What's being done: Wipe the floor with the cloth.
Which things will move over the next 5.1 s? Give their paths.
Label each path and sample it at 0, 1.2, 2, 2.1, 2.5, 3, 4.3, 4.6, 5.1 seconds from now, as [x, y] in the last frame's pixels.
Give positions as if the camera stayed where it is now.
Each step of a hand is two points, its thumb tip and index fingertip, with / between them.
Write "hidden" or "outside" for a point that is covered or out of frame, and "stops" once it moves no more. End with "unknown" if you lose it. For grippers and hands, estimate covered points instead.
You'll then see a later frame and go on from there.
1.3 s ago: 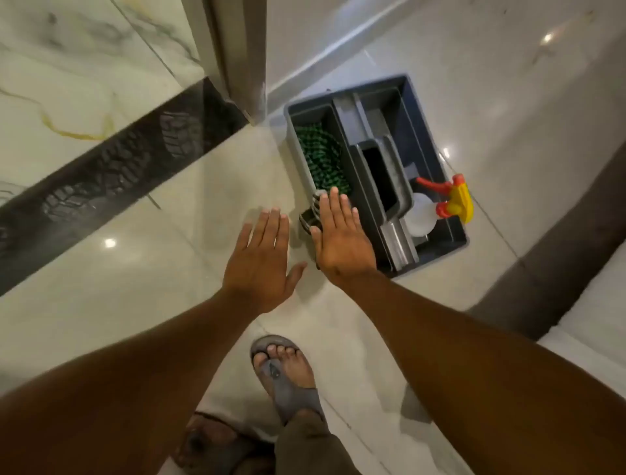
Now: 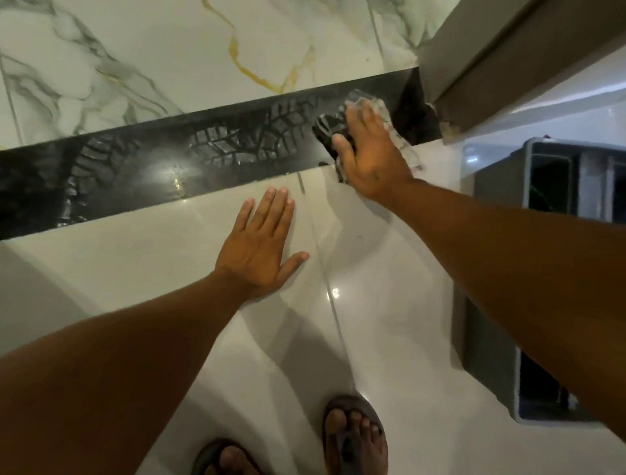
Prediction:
grey and white striped cloth: [364, 132] [379, 109] [290, 114] [288, 122] [324, 118] [334, 135] [61, 200] outside outside
left hand: [306, 248]/[287, 196] [296, 249]/[281, 199] [288, 241]/[259, 193] [276, 240]/[241, 196] [274, 242]/[236, 198] [176, 280]/[136, 238] [122, 291]/[47, 280] stops
right hand: [342, 132]/[356, 104] [353, 103]/[380, 78] [232, 114]/[260, 77] [234, 135]/[255, 91] [271, 110]/[300, 81] [295, 131]/[321, 104] [35, 245]/[9, 216] outside outside

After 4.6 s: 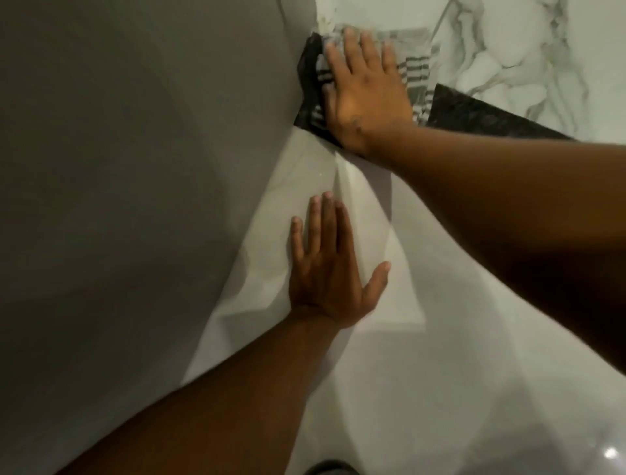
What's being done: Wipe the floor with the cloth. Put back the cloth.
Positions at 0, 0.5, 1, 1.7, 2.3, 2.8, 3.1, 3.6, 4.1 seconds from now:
grey and white striped cloth: [381, 80] [364, 70] [369, 69] outside outside outside outside outside outside
left hand: [380, 262]/[333, 201] [380, 263]/[331, 200] [379, 264]/[333, 202] [503, 321]/[483, 241] outside outside outside outside outside
right hand: [329, 87]/[337, 41] [310, 84]/[312, 38] [317, 92]/[313, 50] outside outside outside outside outside outside

